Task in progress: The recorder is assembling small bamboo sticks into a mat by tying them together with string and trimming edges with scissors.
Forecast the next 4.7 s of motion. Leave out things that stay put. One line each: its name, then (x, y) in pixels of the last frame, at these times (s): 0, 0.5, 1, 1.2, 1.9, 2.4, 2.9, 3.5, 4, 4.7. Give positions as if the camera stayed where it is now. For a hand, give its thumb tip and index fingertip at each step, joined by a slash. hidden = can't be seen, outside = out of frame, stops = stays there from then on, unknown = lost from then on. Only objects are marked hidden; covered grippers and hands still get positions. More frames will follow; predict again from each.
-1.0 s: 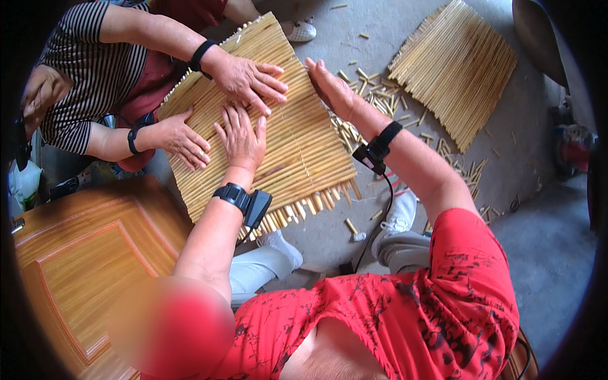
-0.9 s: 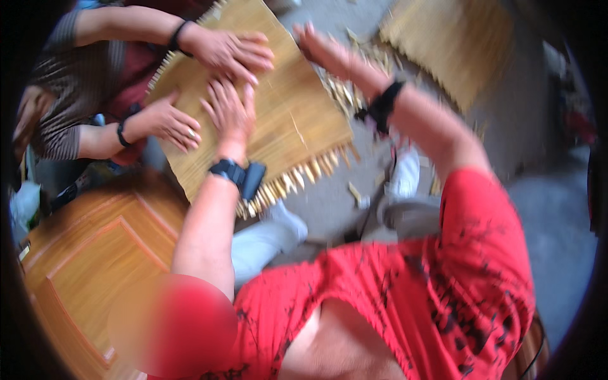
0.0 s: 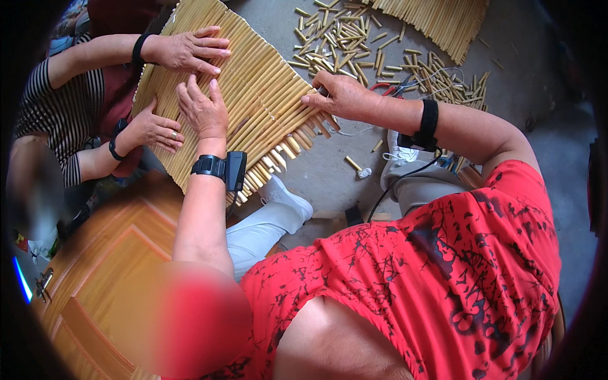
bamboo stick mat: (224, 95) (214, 98) (214, 101) (214, 102) (214, 106) stops
left hand: (214, 80)/(190, 74) (276, 113)/(243, 85) unknown
right hand: (303, 101)/(317, 89) (297, 97)/(303, 81) (325, 59)/(312, 51) (316, 76)/(303, 59) (287, 101)/(269, 74) (252, 143)/(215, 124) (267, 134)/(223, 120) stops

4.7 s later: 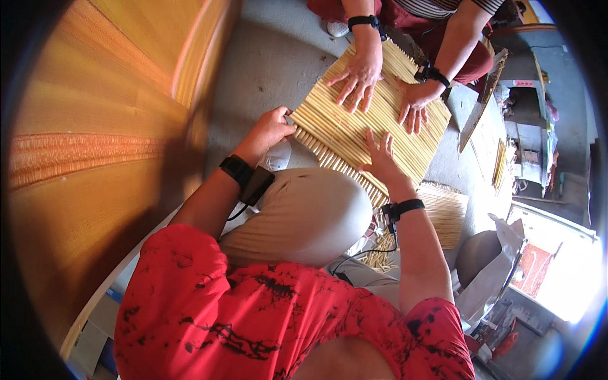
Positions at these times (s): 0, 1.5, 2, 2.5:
left hand: (295, 128)/(292, 114) (353, 58)/(350, 59) (353, 57)/(349, 59) (303, 75)/(304, 77)

